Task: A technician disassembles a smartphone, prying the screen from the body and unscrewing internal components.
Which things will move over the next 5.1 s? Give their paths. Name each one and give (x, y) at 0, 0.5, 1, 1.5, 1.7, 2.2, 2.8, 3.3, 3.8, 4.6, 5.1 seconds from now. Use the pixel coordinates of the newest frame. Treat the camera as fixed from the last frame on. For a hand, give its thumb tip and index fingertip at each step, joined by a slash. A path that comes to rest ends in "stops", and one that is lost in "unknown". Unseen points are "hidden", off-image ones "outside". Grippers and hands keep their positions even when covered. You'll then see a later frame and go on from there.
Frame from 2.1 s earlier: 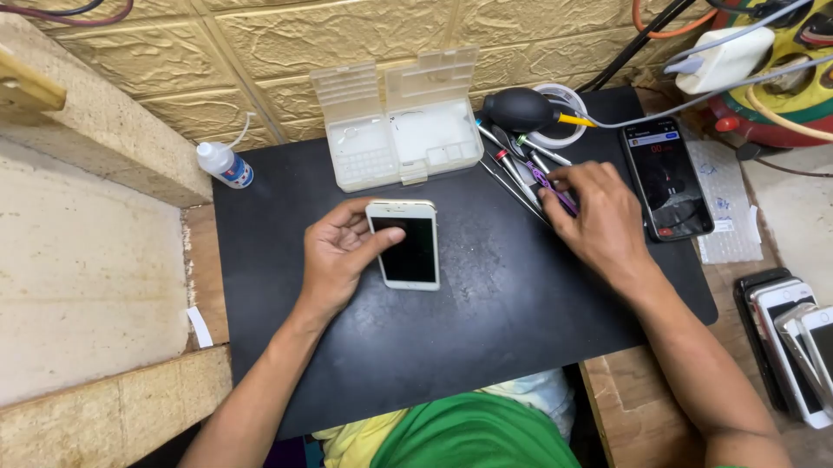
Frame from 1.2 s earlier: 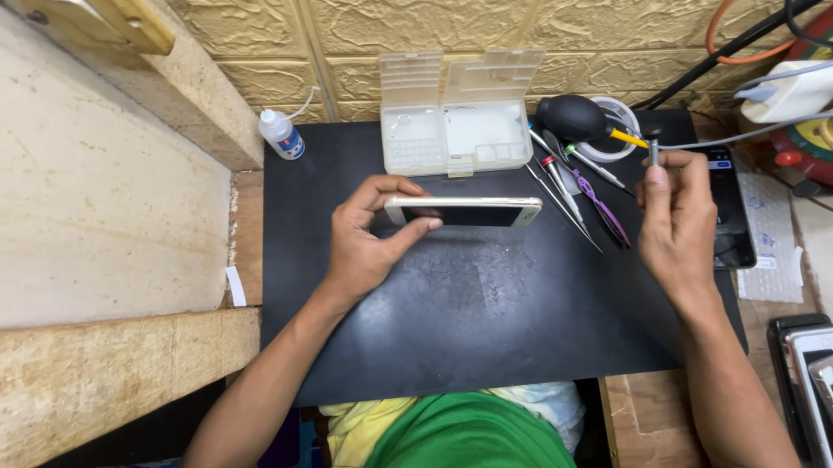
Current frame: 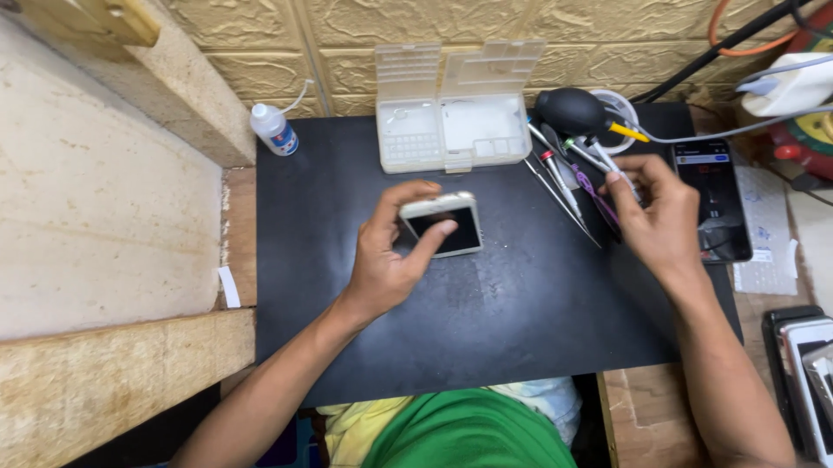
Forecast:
white smartphone: (442, 225) (427, 222) (428, 231) stops
silver screwdriver with black and green cap: (588, 157) (588, 157) (588, 157) (595, 160) (598, 166) (607, 160) stops
gray screwdriver with black cap: (614, 170) (604, 178) (592, 171) hidden hidden hidden hidden hidden hidden hidden hidden
left hand: (450, 225)/(433, 192) (421, 206)/(399, 187) (429, 214)/(401, 200) (425, 206)/(397, 194) (425, 207)/(397, 195) (426, 207)/(398, 195) (427, 208)/(398, 194) (428, 211)/(400, 197) (430, 212)/(401, 198) (433, 217)/(404, 202) (434, 217)/(405, 204)
right hand: (613, 174)/(611, 168) (606, 186)/(606, 169) (611, 181)/(609, 168) (580, 189)/(576, 179) (585, 200)/(586, 192) (591, 211)/(597, 204) (587, 200)/(596, 192) (590, 210)/(594, 200) (586, 207)/(590, 196) stops

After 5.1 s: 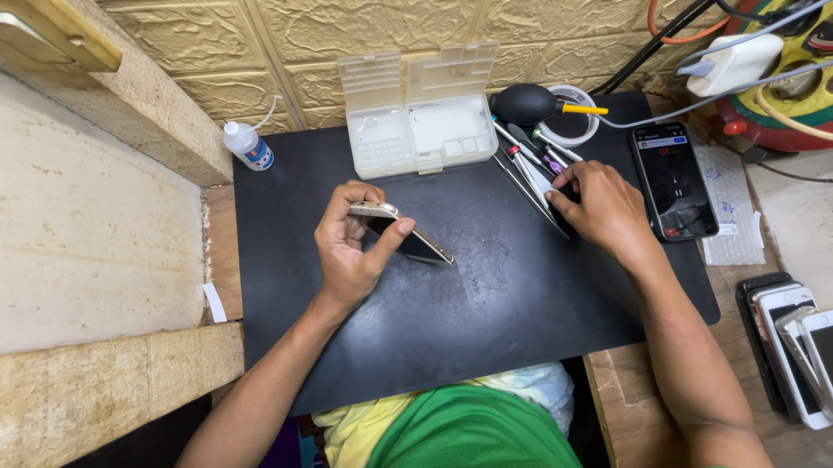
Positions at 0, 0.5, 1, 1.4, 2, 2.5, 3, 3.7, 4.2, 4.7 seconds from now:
white smartphone: (402, 234) (403, 233) (403, 233) (402, 233) (407, 227) (405, 224) (428, 223) stops
flat metal pry tool: (541, 179) (577, 158) (542, 193) (528, 174) (536, 175) (525, 228) (539, 204) (495, 252) (472, 253) (479, 206)
silver screwdriver with red cap: (531, 179) (531, 179) (525, 170) (513, 151) (502, 156) stops
metal tweezers: (531, 195) (531, 195) (509, 174) (508, 162) (499, 173) stops
left hand: (407, 219)/(379, 208) (407, 219)/(379, 208) (407, 217)/(378, 206) (407, 217)/(378, 206) (403, 216)/(387, 196) (405, 213)/(381, 182) (431, 223)/(428, 196) (432, 230)/(433, 197) stops
right hand: (554, 201)/(560, 190) (589, 184)/(589, 177) (535, 206)/(554, 206) (521, 185)/(542, 187) (545, 193)/(538, 207) (512, 233)/(510, 222) (517, 218)/(513, 214) (475, 226)/(479, 216) (473, 215)/(472, 218) (475, 203)/(472, 201)

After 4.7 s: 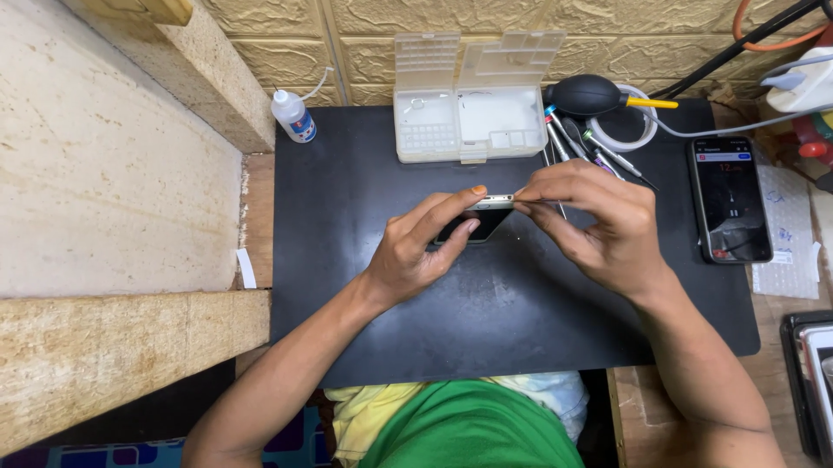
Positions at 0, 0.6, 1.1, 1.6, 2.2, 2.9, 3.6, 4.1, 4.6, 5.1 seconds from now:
white smartphone: (475, 218) (482, 216) (494, 219) (484, 215) (488, 217) (492, 225) stops
flat metal pry tool: (553, 203) (564, 172) (567, 165) (575, 173) (577, 184) (578, 232) (564, 254) (560, 266) (548, 270) (541, 267)
left hand: (475, 222)/(484, 191) (498, 224)/(501, 199) (513, 225)/(508, 199) (524, 226)/(516, 193) (513, 235)/(517, 200) (524, 222)/(516, 200) (526, 216)/(516, 204) (527, 221)/(516, 208) (527, 221)/(515, 211) (524, 221)/(503, 211)
right hand: (523, 198)/(521, 196) (524, 195)/(524, 188) (523, 198)/(523, 188) (528, 202)/(528, 192) (524, 213)/(528, 204) (517, 223)/(532, 220) (512, 231)/(524, 240) (502, 240)/(522, 252) (493, 248)/(513, 261) (498, 246)/(510, 253)

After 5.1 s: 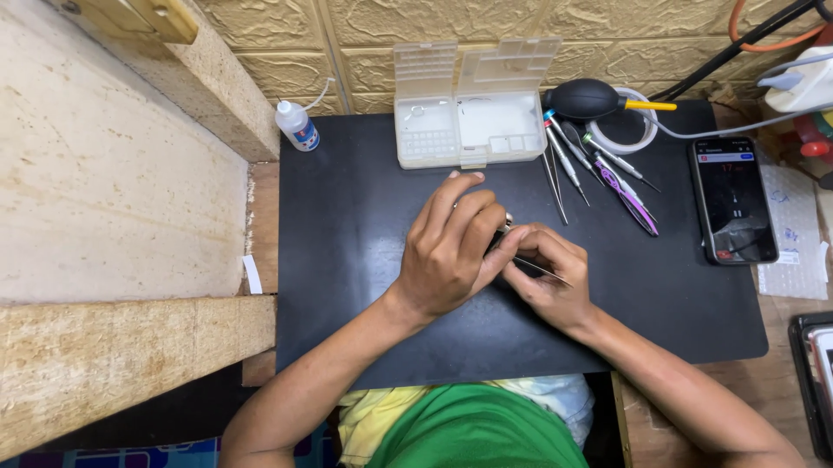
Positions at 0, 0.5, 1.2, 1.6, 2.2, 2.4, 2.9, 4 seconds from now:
white smartphone: (492, 233) (479, 225) (480, 230) (479, 228) (477, 230) (472, 228) (470, 237) (431, 211)
flat metal pry tool: (541, 270) (541, 263) (551, 204) (527, 174) (505, 173) (492, 172) (477, 181) (491, 158)
left hand: (521, 225)/(500, 216) (510, 223)/(469, 192) (517, 235)/(470, 197) (517, 236)/(466, 197) (517, 237)/(465, 191) (512, 235)/(464, 188) (504, 253)/(466, 193) (465, 216)/(407, 183)
right hand: (498, 250)/(510, 257) (500, 248)/(509, 250) (498, 224)/(514, 191) (475, 207)/(479, 200) (466, 207)/(467, 204) (457, 207)/(459, 203) (454, 205)/(457, 211) (454, 204)/(455, 190)

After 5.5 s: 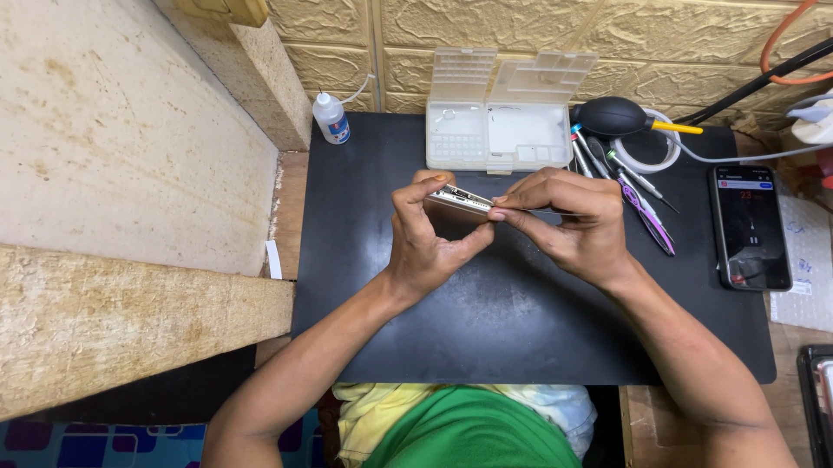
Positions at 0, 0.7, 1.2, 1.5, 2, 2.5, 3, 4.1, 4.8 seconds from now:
white smartphone: (457, 211) (459, 212) (458, 216) (458, 219) (457, 217) (458, 218) (459, 233) (462, 265) (466, 286)
flat metal pry tool: (536, 203) (550, 205) (634, 175) (598, 158) (602, 143) (649, 180) (662, 183) (678, 206) (678, 206)
left hand: (491, 216)/(443, 181) (489, 215)/(441, 179) (496, 221)/(441, 183) (492, 218)/(443, 187) (491, 217)/(442, 184) (495, 221)/(442, 190) (499, 234)/(442, 208) (472, 217)/(513, 217) (490, 207)/(496, 252)
right hand: (493, 211)/(500, 207) (505, 212)/(511, 202) (610, 215)/(638, 180) (594, 186)/(607, 172) (609, 165)/(616, 155) (663, 199)/(662, 200) (677, 204)/(679, 201) (480, 295)/(457, 257) (470, 291)/(448, 272)

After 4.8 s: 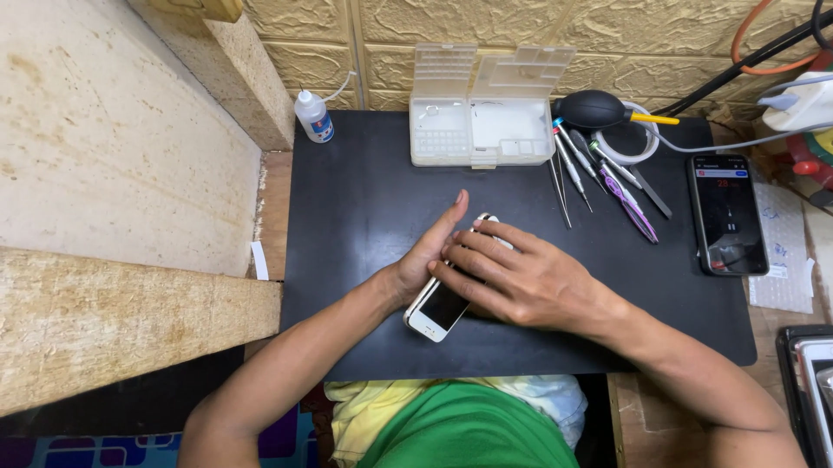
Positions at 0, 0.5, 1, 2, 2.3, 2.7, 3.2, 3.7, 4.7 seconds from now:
white smartphone: (456, 279) (457, 284) (484, 237) (485, 232) (488, 229) (485, 223) (489, 231) stops
left hand: (477, 200)/(484, 245) (460, 192)/(522, 217) (463, 284)/(462, 211) (449, 266)/(454, 207) (453, 268)/(458, 202) (457, 261)/(459, 202) (445, 265)/(451, 199) (438, 264)/(446, 201) (435, 262)/(446, 204)
right hand: (459, 284)/(437, 266) (459, 292)/(439, 268) (480, 266)/(479, 210) (518, 260)/(516, 205) (522, 256)/(517, 195) (535, 250)/(547, 168) (590, 236)/(596, 200) (551, 253)/(553, 221) (559, 243)/(560, 214)

